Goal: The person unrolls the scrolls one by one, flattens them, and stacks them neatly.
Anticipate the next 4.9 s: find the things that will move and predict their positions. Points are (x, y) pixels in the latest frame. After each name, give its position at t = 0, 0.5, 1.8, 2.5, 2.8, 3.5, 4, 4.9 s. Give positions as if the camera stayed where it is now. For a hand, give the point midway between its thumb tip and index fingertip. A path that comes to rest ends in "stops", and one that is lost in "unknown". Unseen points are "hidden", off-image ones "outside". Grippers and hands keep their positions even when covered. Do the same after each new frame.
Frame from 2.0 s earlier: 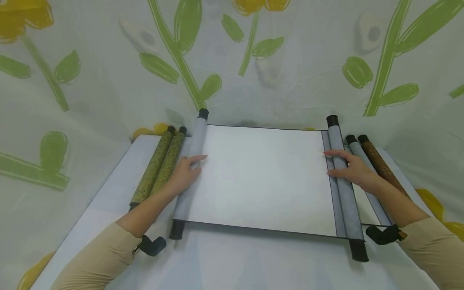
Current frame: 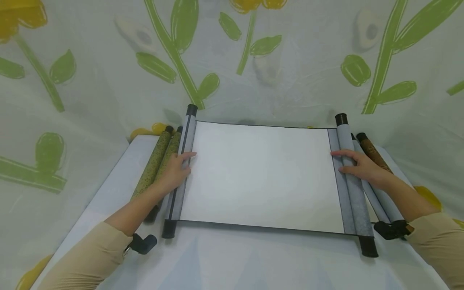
gray scroll with white paper: (266, 176) (273, 174) (282, 174) (278, 176) stops
left hand: (190, 161) (194, 160) (210, 158) (210, 162) (209, 163) (197, 158) (180, 151) (161, 152)
right hand: (335, 161) (345, 159) (349, 158) (345, 164) (345, 165) (347, 159) (346, 157) (308, 150)

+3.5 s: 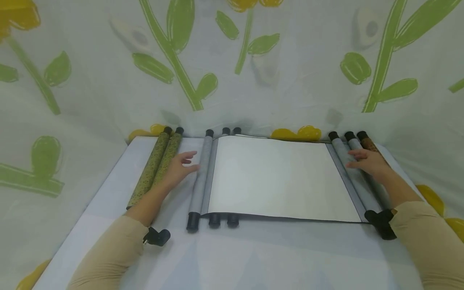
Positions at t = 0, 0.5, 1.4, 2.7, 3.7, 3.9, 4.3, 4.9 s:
green patterned scroll: (155, 171) (155, 171) (155, 171) (155, 171) (155, 171) (155, 171) (157, 173) (165, 173)
left hand: (196, 159) (178, 153) (159, 154) (141, 158) (148, 166) (150, 171) (160, 175) (166, 176)
right hand: (348, 159) (346, 157) (307, 150) (238, 149) (207, 162) (199, 163) (178, 172) (167, 173)

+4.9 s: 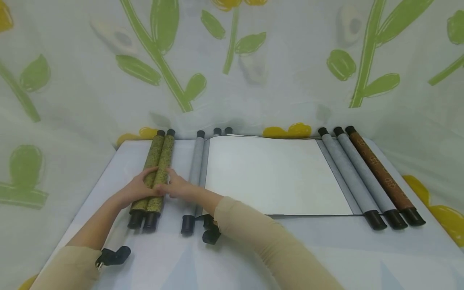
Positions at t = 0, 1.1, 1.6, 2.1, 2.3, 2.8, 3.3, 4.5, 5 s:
green patterned scroll: (155, 176) (161, 173) (171, 173) (182, 171) (186, 172) (197, 173) (214, 174) (246, 178) (252, 178)
left hand: (157, 180) (161, 178) (170, 178) (181, 177) (186, 178) (199, 177) (216, 176) (246, 178) (249, 177)
right hand: (158, 176) (160, 166) (167, 161) (174, 160) (178, 160) (190, 161) (207, 161) (248, 163) (255, 165)

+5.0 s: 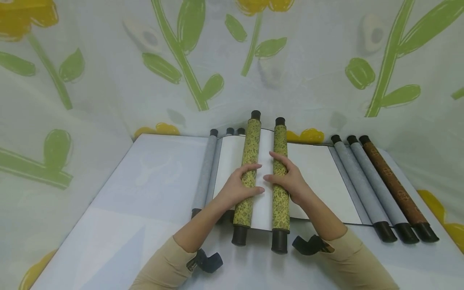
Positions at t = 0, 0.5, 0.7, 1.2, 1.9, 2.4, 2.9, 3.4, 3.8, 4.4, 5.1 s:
left hand: (261, 178) (256, 176) (255, 176) (253, 175) (252, 174) (243, 172) (243, 174) (234, 173) (235, 173) (226, 171) (216, 171)
right hand: (267, 166) (276, 167) (277, 166) (277, 167) (284, 167) (291, 167) (293, 168) (299, 168) (302, 166) (307, 166) (310, 164)

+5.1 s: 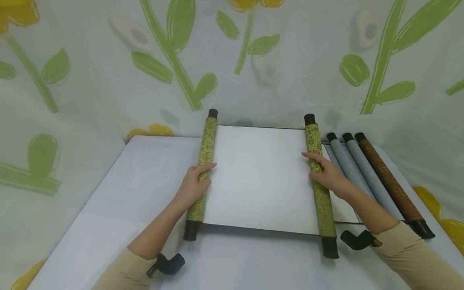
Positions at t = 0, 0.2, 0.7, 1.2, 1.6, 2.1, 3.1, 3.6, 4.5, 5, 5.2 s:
left hand: (210, 172) (213, 173) (205, 173) (202, 171) (196, 167) (195, 168) (186, 165) (187, 166) (184, 165) (182, 160) (185, 159)
right hand: (305, 163) (303, 162) (309, 162) (309, 162) (314, 161) (315, 161) (322, 160) (321, 164) (329, 161) (334, 158) (336, 155)

